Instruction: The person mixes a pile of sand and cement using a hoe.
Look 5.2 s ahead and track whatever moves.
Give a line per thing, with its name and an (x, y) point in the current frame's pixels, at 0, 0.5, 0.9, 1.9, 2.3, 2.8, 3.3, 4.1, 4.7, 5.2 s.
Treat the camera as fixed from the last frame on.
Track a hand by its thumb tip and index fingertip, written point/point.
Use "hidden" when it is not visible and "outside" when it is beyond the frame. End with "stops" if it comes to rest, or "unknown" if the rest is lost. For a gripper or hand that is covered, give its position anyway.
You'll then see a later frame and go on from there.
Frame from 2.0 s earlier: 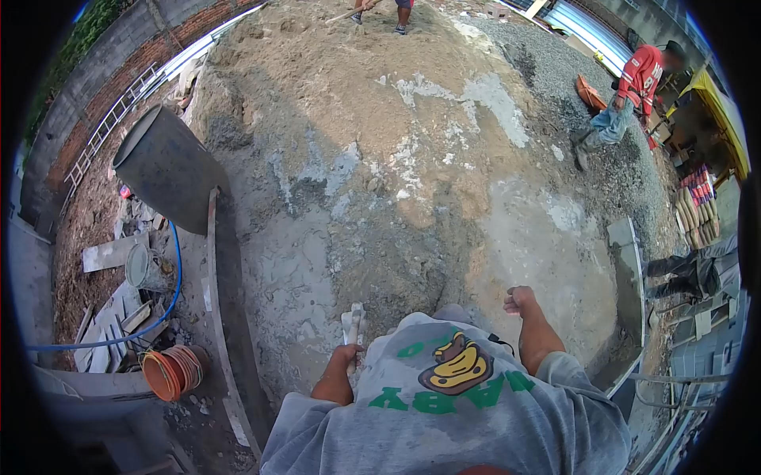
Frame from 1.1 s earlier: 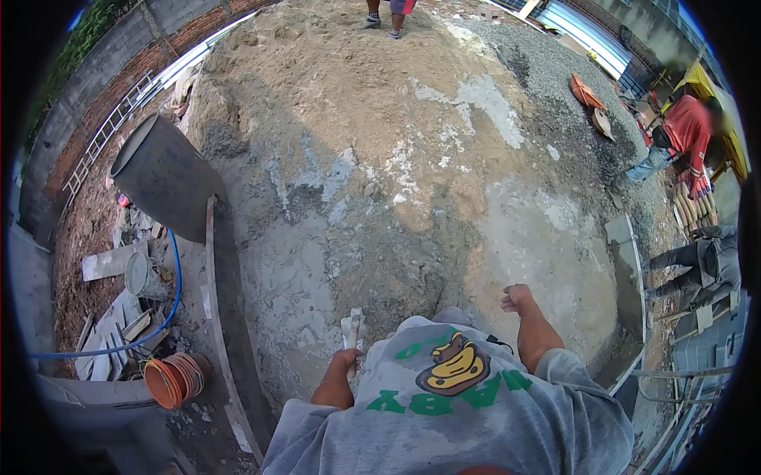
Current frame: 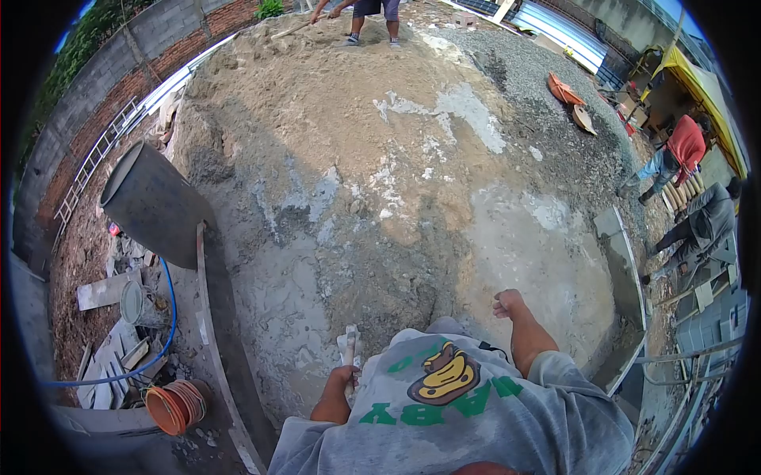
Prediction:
wooden-handled hoe: (350, 348) (350, 348) (351, 349) (350, 349) (351, 348) (351, 348) (352, 348) (348, 348) (349, 310) (355, 182)
left hand: (358, 370)/(356, 373) (358, 369)/(356, 372) (358, 370)/(356, 374) (357, 369)/(355, 372) (359, 369)/(356, 373) (358, 374)/(361, 373) (357, 367)/(361, 373) (359, 367)/(357, 372) (357, 332)/(354, 337) (363, 195)/(357, 205)
right hand: (496, 296)/(495, 300) (497, 298)/(495, 304) (497, 300)/(496, 306) (495, 301)/(494, 306) (496, 302)/(495, 309) (497, 298)/(496, 304) (494, 301)/(493, 307) (504, 298)/(503, 301) (450, 235)/(450, 239) (405, 157)/(407, 163)

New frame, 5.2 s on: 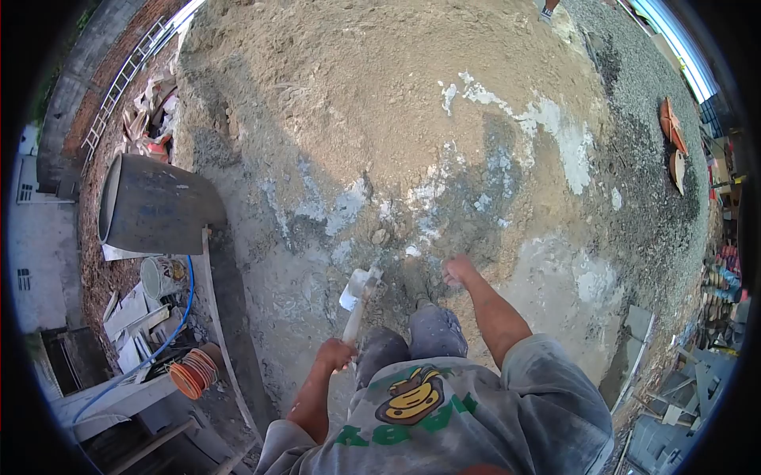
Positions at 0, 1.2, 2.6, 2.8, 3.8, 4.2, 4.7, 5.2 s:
wooden-handled hoe: (356, 313) (448, 65) (424, 290) (421, 125) (425, 312) (415, 125) (493, 152) (509, 250)
left hand: (356, 353)/(348, 357) (464, 111)/(462, 124) (459, 388)/(449, 390) (465, 229)/(456, 234) (455, 392)/(444, 397) (473, 229)/(466, 233) (503, 204)/(498, 213) (470, 288)/(459, 285)
right hand: (441, 263)/(442, 266) (434, 37)/(434, 38) (416, 307)/(419, 307) (411, 139)/(413, 137) (420, 332)/(422, 330) (415, 140)/(416, 136) (486, 146)/(487, 147) (514, 235)/(515, 236)

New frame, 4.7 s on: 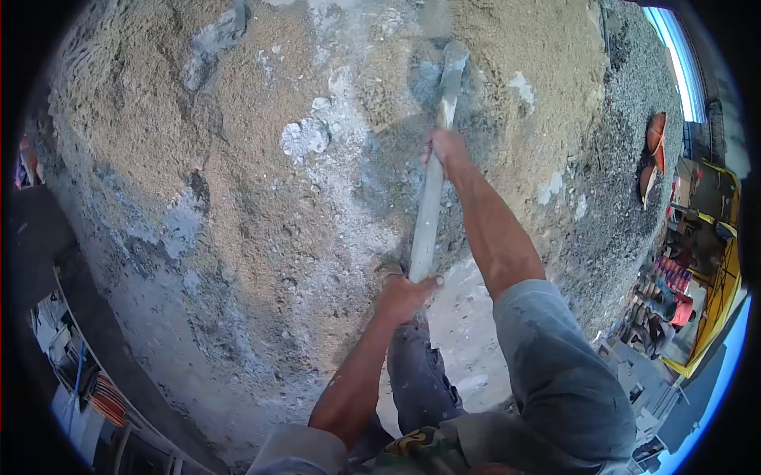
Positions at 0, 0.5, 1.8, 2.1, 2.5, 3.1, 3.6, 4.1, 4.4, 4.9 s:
wooden-handled hoe: (439, 160) (429, 361) (303, 348) (295, 353) (83, 69) (310, 368) (84, 160) (259, 130) (290, 315) (194, 263)
left hand: (436, 283)/(421, 297) (356, 426)/(342, 403) (344, 451)/(331, 448) (350, 451)/(342, 443) (154, 193)/(169, 193) (369, 460)/(361, 456) (279, 309)/(273, 309) (328, 266)/(328, 279) (344, 430)/(331, 424) (327, 388)/(320, 382)
right hand: (426, 138)/(427, 142) (444, 329)/(444, 331) (294, 369)/(298, 370) (271, 398)/(275, 395) unknown

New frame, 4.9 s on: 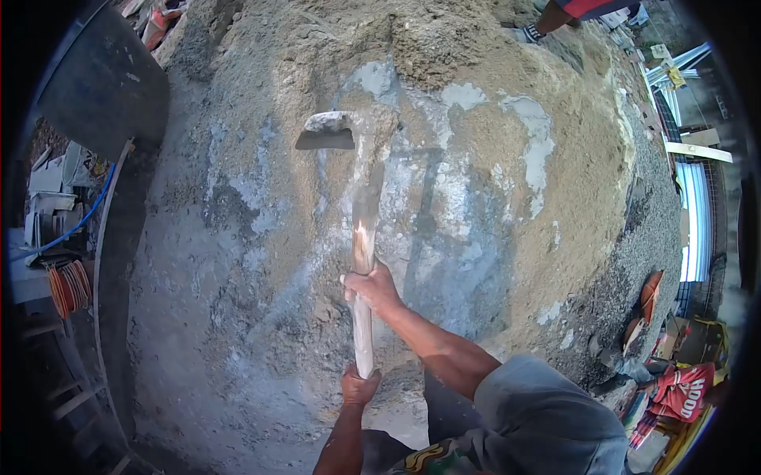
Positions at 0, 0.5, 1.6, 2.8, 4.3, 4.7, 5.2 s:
wooden-handled hoe: (363, 237) (472, 177) (404, 233) (335, 368) (329, 405) (428, 98) (428, 224)
left hand: (381, 375)/(371, 372) (466, 253)/(456, 258) (390, 374)/(378, 369) (359, 467)/(346, 466) outside (443, 191)/(429, 199) (427, 323)/(408, 333)
right hand: (346, 279)/(352, 270) (465, 166)/(466, 170) (386, 264)/(389, 259) (323, 392)/(327, 392) (310, 442)/(313, 437) (415, 66)/(420, 68) (413, 235)/(413, 237)

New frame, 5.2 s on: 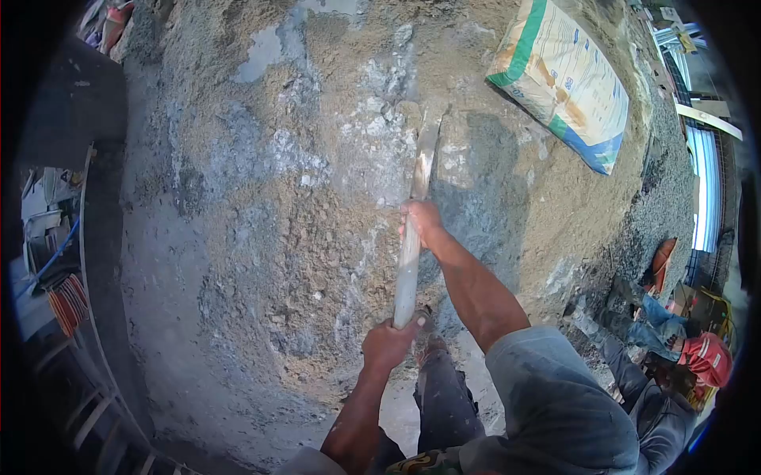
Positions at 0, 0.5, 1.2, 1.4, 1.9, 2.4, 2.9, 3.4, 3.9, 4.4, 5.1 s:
wooden-handled hoe: (419, 192) (316, 376) (387, 82) (382, 175) (324, 389) (490, 45) (504, 246) (557, 346) (557, 215) (496, 369) (562, 191)
left hand: (421, 322)/(398, 331) (346, 465)/(333, 461) (421, 174)/(410, 198) (409, 288)/(400, 304) outside/(322, 473) (519, 151)/(510, 163) (471, 367)/(452, 370) (438, 370)/(437, 357) (519, 299)/(508, 299) (412, 434)/(405, 418) (529, 258)/(510, 245)
right hand: (401, 206)/(401, 209) (299, 429)/(303, 424) (377, 106)/(381, 107) (369, 205)/(379, 205) (303, 420)/(308, 416) (463, 11)/(467, 19) (487, 247)/(486, 251) (550, 338)/(549, 338) (542, 211)/(537, 214) (485, 360)/(486, 361) (552, 180)/(550, 181)

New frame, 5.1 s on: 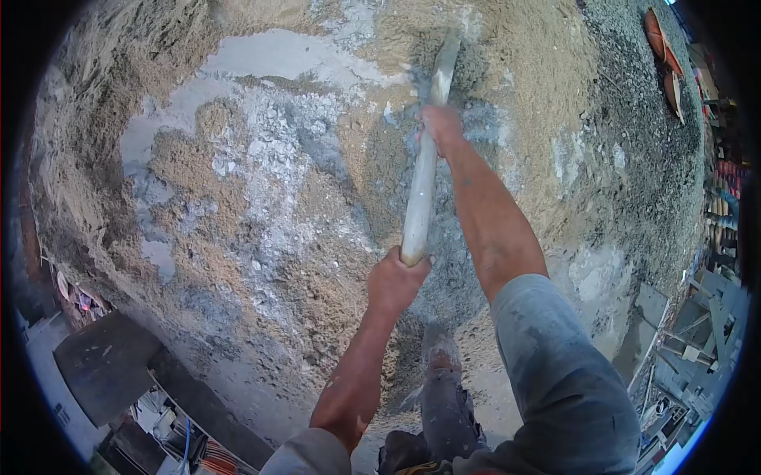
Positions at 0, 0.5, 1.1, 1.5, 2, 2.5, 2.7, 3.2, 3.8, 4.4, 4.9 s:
wooden-handled hoe: (433, 119) (482, 355) (600, 96) (472, 222) (559, 361) (424, 23) (377, 110) (480, 340) outside (350, 211) (532, 331)
left hand: (433, 259)/(408, 254) (413, 457)/(401, 443) (556, 197)/(534, 187) (472, 362)/(459, 372) (439, 457)/(433, 436) (430, 117)/(410, 132) (402, 246)/(400, 264) (446, 448)/(433, 434) (380, 109)/(356, 116) (402, 366)/(403, 370) (423, 439)/(416, 414)
right hand: (421, 110)/(422, 113) (467, 359)/(466, 360) (600, 62)/(597, 65) (456, 228)/(454, 232) (533, 365)/(535, 367) outside (367, 113)/(371, 115) (466, 349)/(467, 348) outside (349, 230)/(352, 231) (495, 345)/(494, 348)

